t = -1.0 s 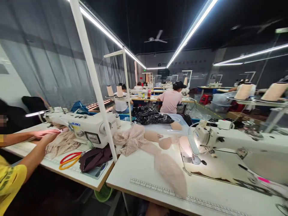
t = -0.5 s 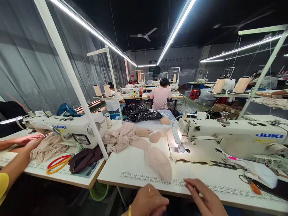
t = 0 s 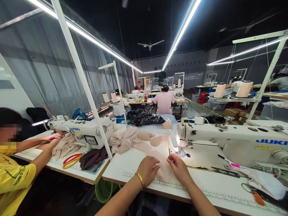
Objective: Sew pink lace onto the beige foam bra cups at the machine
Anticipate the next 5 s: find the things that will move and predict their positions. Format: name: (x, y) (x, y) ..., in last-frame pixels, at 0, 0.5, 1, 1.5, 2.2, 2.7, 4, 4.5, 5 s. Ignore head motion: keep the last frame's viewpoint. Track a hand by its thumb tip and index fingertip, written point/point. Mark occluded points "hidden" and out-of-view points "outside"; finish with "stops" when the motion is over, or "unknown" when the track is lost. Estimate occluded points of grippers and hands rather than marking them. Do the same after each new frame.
pink lace piece with mesh lining: (164, 168) (162, 163) (163, 163) (164, 163) (162, 164) (172, 179) (165, 149) (164, 148) (169, 142)
beige foam bra cup: (156, 141) (156, 141) (159, 139) (160, 146) (161, 159) (168, 176) hidden hidden hidden
left hand: (158, 166)/(160, 163) (162, 151)/(161, 148) (161, 145)/(159, 142) unknown
right hand: (167, 157)/(169, 162) (172, 154)/(172, 159) (171, 154)/(171, 159) (173, 152)/(170, 158) (167, 159)/(168, 160) (176, 168)/(174, 166) (188, 156)/(181, 157) stops

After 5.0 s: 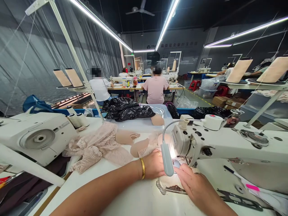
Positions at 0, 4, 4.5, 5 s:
pink lace piece with mesh lining: (158, 150) (151, 203) (173, 210) (183, 200)
left hand: (168, 174)/(166, 171) (149, 189)/(156, 182) (158, 203)/(162, 208) (168, 204)/(174, 203)

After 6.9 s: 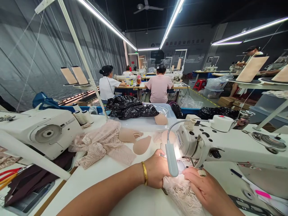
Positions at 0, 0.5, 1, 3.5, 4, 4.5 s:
pink lace piece with mesh lining: (181, 191) (182, 180) (179, 182) (180, 178) stops
right hand: (192, 181)/(187, 185) (196, 172)/(188, 172) (193, 177)/(184, 169) (187, 174)/(178, 166) (190, 169)/(186, 168) (190, 170)/(187, 170)

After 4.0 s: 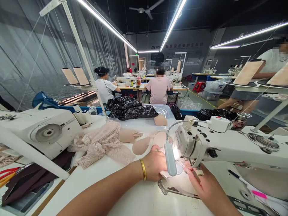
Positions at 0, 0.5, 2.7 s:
pink lace piece with mesh lining: (179, 179) (179, 179) (142, 144)
right hand: (189, 170)/(184, 168) (189, 170)/(185, 170) (183, 176)/(177, 171)

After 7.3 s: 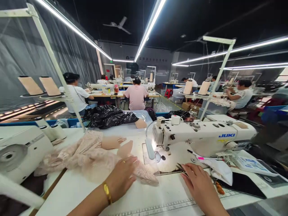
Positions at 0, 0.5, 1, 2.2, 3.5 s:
pink lace-covered bra cup: (146, 175) (144, 189) (131, 186) (138, 196) (146, 173)
black metal scissors: (182, 169) (190, 174) stops
left hand: (132, 175)/(138, 166) (138, 186)/(140, 184) unknown
right hand: (184, 174)/(182, 167) (154, 169)/(151, 168) (154, 173)/(153, 181) (154, 164)/(153, 172) (160, 165)/(152, 168)

